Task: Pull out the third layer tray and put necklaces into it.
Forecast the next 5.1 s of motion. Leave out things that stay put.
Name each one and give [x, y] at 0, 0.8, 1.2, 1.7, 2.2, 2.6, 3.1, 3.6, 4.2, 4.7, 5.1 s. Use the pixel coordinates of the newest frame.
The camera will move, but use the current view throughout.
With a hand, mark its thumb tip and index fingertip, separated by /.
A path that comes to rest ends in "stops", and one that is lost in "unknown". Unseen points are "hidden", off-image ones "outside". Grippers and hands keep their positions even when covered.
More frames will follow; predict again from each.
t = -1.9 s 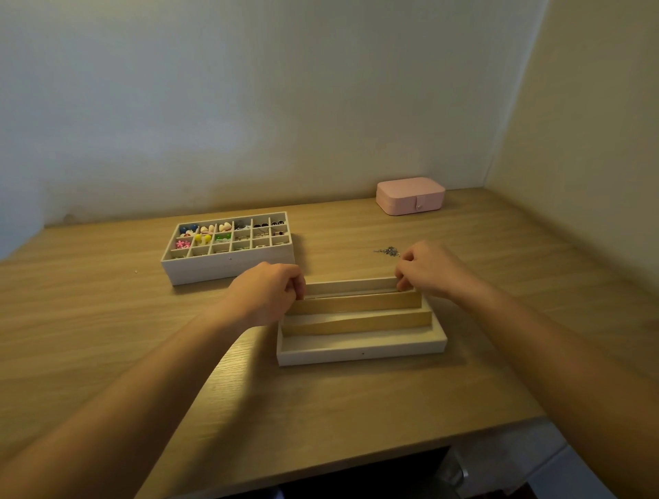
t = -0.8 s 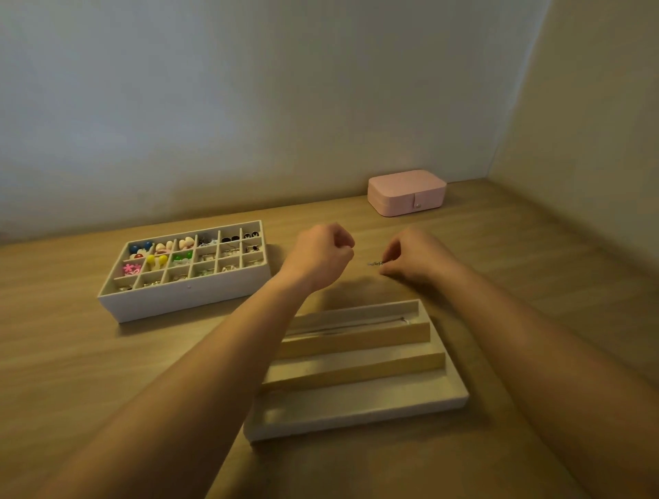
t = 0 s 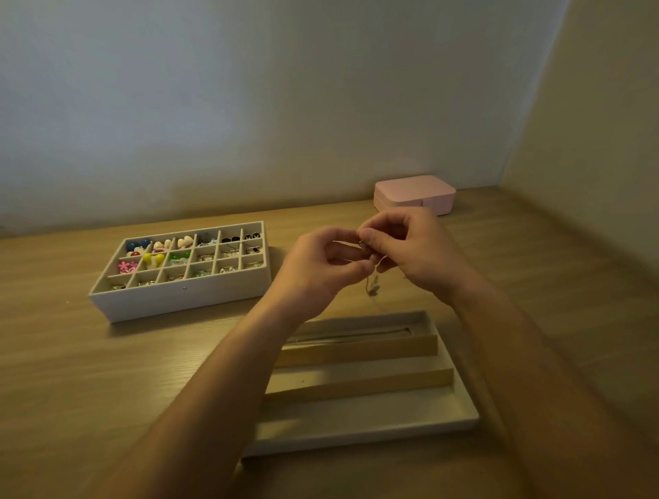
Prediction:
chain necklace with ring pendant: [372, 276] [340, 280] [334, 279] [353, 266] [349, 281] [350, 286] [350, 281] [355, 278] [341, 258] [322, 230] [319, 233]
left hand: [372, 268]/[367, 240] [331, 260]/[348, 261] [349, 254]/[350, 261] [358, 272]/[358, 261] [347, 259]/[353, 262] [357, 265]/[355, 264] [345, 261]/[347, 255] [337, 263]/[338, 240] [294, 265]/[298, 262] [214, 240]/[257, 260] [196, 228]/[249, 253]
right hand: [362, 234]/[358, 235] [370, 252]/[356, 244] [370, 249]/[360, 236] [370, 246]/[367, 230] [368, 246]/[364, 231] [362, 252]/[362, 238] [373, 241]/[369, 228] [371, 233]/[372, 218] [371, 159]/[376, 140] [415, 191]/[425, 176] [418, 213]/[426, 197]

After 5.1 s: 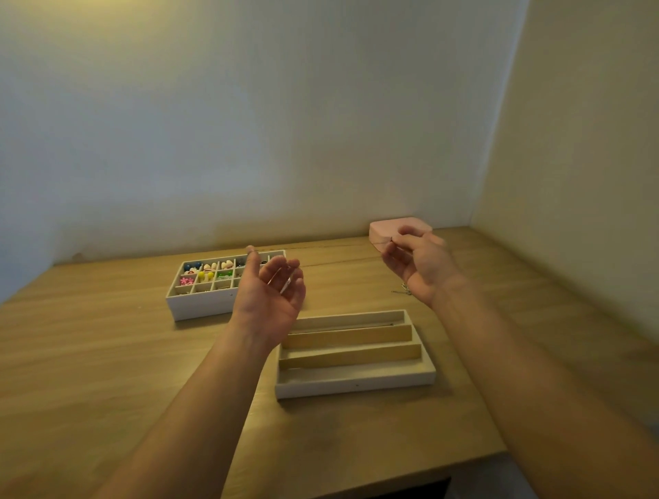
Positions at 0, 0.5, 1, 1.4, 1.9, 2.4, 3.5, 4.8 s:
chain necklace with ring pendant: [329, 251] [347, 277] [338, 314] [340, 333] [340, 340] [342, 348] [350, 346] [352, 346]
left hand: [257, 246]/[288, 261] [285, 279]/[288, 285] [266, 317]/[268, 310] [271, 313]/[274, 310] [285, 307]/[289, 301] [298, 317]/[303, 311] [294, 334]/[308, 341] [287, 344]/[304, 351]
right hand: [392, 239]/[396, 229] [409, 262]/[413, 252] [405, 316]/[403, 305] [406, 337]/[409, 325] [406, 340]/[404, 325] [404, 338]/[403, 322] [415, 322]/[398, 329] [415, 329]/[404, 338]

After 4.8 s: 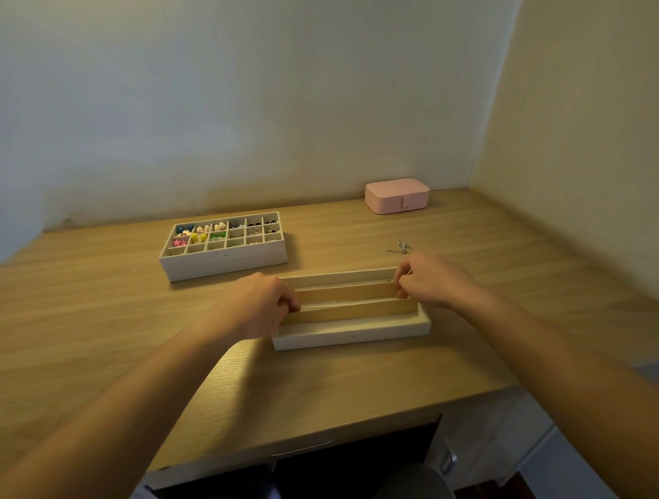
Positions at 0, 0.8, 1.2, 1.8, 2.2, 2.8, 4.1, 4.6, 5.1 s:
silver necklace with small charm: [402, 247] [402, 247] [395, 251] [401, 233] [358, 232] [338, 233] [341, 234] [344, 225] [367, 228]
left hand: [282, 300]/[299, 306] [364, 249]/[371, 252] [382, 228]/[387, 233] [363, 209]/[372, 210] [375, 205]/[373, 196] [347, 210]/[344, 211] [343, 201]/[345, 206] [319, 177]/[313, 176] [336, 208]/[343, 199]
right hand: [409, 283]/[398, 292] [426, 246]/[410, 244] [395, 251]/[395, 249] [402, 202]/[397, 211] [367, 179]/[361, 185] [347, 183]/[347, 177] [348, 201]/[346, 182] [355, 181]/[348, 169] [338, 169]/[336, 158]

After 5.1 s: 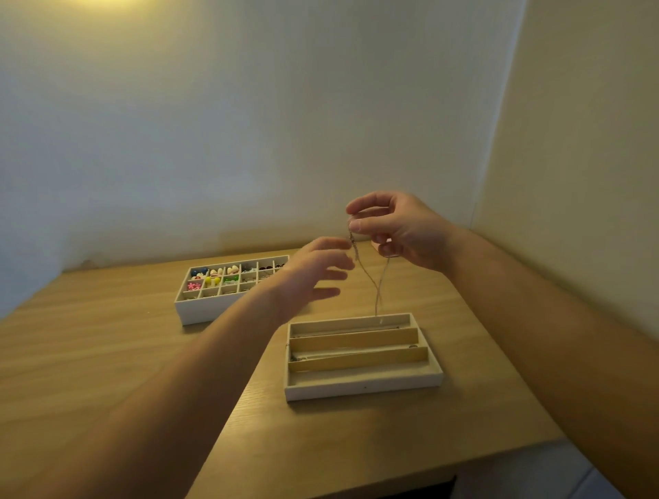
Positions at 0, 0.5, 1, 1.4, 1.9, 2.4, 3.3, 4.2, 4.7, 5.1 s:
white tray with three long slots: [360, 356] [360, 356] [360, 356] [360, 356] [360, 356] [360, 356] [360, 356] [357, 354] [253, 347] [245, 351]
silver necklace with small charm: [377, 280] [360, 307] [346, 303] [349, 312] [358, 353] [360, 366] [361, 369] [243, 369] stops
left hand: [348, 261]/[354, 250] [345, 259]/[355, 266] [301, 278]/[311, 282] [290, 298]/[299, 291] [303, 357]/[305, 355] [297, 368]/[308, 368] [300, 369]/[311, 376] [282, 353]/[284, 362] [178, 351]/[176, 368] [179, 304]/[176, 304]
right hand: [350, 225]/[348, 215] [371, 274]/[364, 259] [395, 298]/[387, 289] [403, 292]/[400, 282] [415, 347]/[409, 330] [415, 357]/[412, 349] [426, 359]/[414, 368] [424, 338]/[424, 354] [312, 324]/[315, 337] [286, 269]/[285, 275]

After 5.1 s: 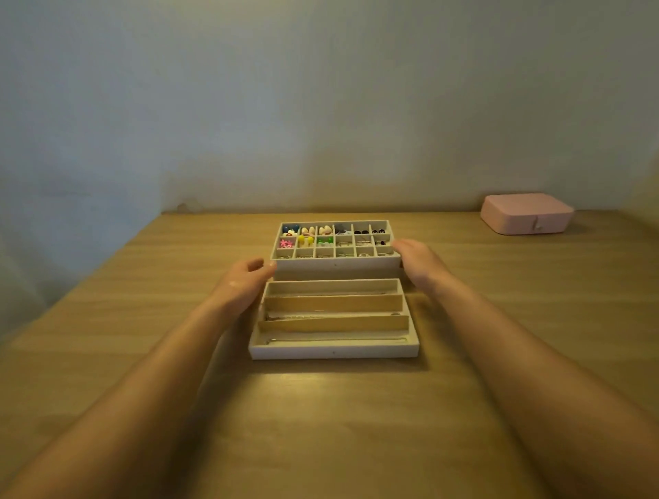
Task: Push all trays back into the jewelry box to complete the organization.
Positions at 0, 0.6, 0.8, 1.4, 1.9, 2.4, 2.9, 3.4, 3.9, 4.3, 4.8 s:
white grid tray of earrings: [335, 243] [335, 234] [336, 231] [333, 239] [331, 235] [333, 239] [324, 235] [326, 243] [331, 245] [342, 281] [337, 286]
plain-sided white stacking tray: [335, 275] [336, 267] [338, 266] [334, 274] [334, 274] [334, 274] [328, 269] [329, 277] [332, 290] [342, 327] [338, 332]
left hand: [275, 263]/[269, 261] [274, 250]/[273, 240] [271, 244]/[270, 235] [271, 256]/[270, 248] [269, 258]/[266, 244] [272, 252]/[275, 251] [269, 238]/[273, 248] [266, 245]/[277, 257] [253, 249]/[271, 254] [257, 288]/[276, 299] [253, 293]/[275, 300]
right hand: [393, 238]/[387, 245] [395, 240]/[390, 246] [394, 239]/[389, 247] [387, 240]/[393, 234] [386, 246]/[393, 234] [385, 245]/[386, 238] [380, 235]/[374, 234] [379, 245]/[381, 236] [401, 251]/[402, 236] [415, 285]/[416, 269] [412, 285]/[402, 288]

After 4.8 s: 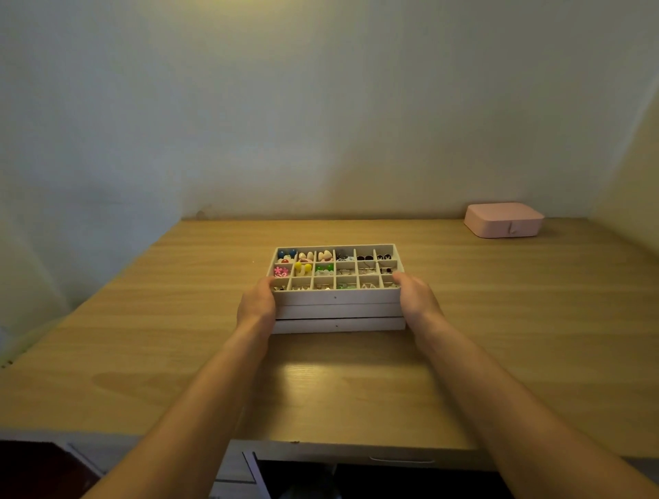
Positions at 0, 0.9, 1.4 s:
white tray with three long slots: [338, 324] [416, 270] [405, 261]
white grid tray of earrings: [336, 271] [422, 216] [424, 210]
plain-sided white stacking tray: [337, 311] [423, 245] [417, 237]
left hand: [267, 277]/[284, 283] [380, 217]/[383, 227] [370, 239]/[374, 235]
right hand: [397, 271]/[389, 275] [478, 215]/[470, 226] [462, 236]/[471, 239]

